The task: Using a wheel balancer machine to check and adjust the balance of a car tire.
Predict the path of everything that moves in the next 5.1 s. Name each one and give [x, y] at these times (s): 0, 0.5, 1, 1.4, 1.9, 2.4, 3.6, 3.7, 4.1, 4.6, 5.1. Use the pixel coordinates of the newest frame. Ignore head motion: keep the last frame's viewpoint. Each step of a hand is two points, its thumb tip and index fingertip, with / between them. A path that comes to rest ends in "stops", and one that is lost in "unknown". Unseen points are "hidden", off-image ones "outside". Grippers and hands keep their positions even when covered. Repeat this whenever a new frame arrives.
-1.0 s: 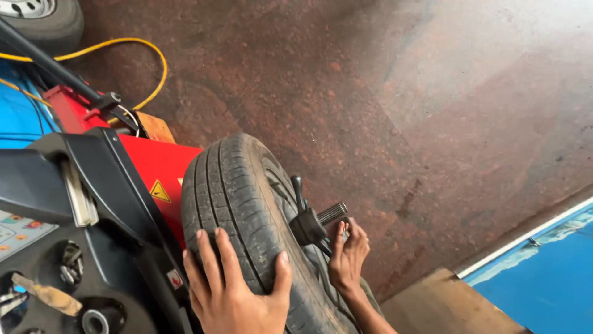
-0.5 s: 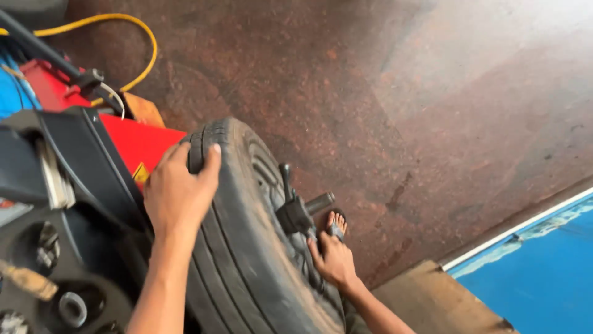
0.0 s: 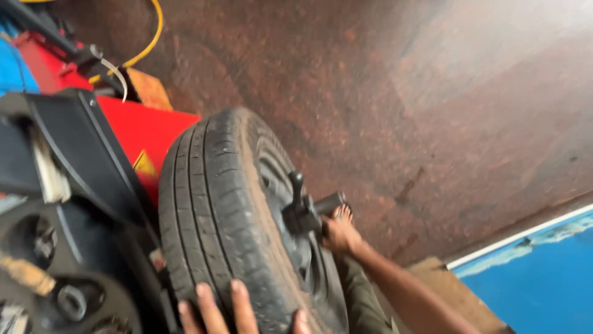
car tire on steel rim: [256, 228] [246, 203] [237, 207] [235, 208] [240, 211] [245, 212] [239, 211] [238, 210] [235, 206] [238, 213] [237, 223]
black quick-release wing nut: [302, 216] [305, 209] [298, 207] [302, 211] [303, 212] [302, 209] [307, 208] [301, 205] [321, 207] stops
right hand: [321, 238]/[321, 225] [325, 234]/[329, 227] [296, 171]/[288, 166] [330, 239]/[328, 218] [335, 263]/[345, 247] [323, 221]/[319, 197] [311, 168]/[302, 157] [343, 221]/[321, 192] [321, 168]/[322, 163] [347, 219]/[349, 218] [351, 260]/[355, 234]

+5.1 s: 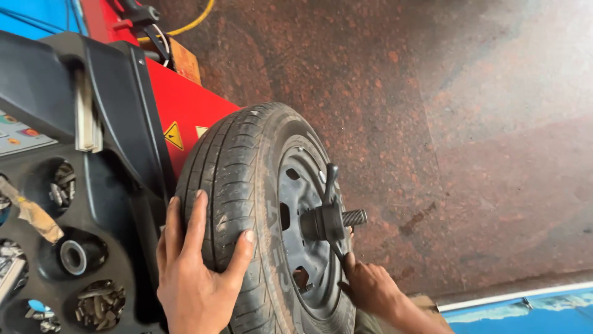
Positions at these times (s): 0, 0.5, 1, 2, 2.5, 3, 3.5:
car tire on steel rim: [265, 223] [267, 230] [260, 257] [178, 286] [143, 283] [238, 270] [250, 248]
black quick-release wing nut: [323, 223] [323, 221] [316, 228] outside outside outside outside
left hand: [250, 236]/[198, 192] [247, 233]/[198, 188] [242, 240]/[197, 196] [174, 265]/[152, 226] [149, 259]/[124, 225] [164, 262]/[216, 256] [171, 270]/[201, 256]
right hand: [342, 283]/[352, 258] [339, 243]/[347, 213] [323, 252]/[329, 250] outside outside [336, 246]/[341, 246] [287, 232]/[286, 240]

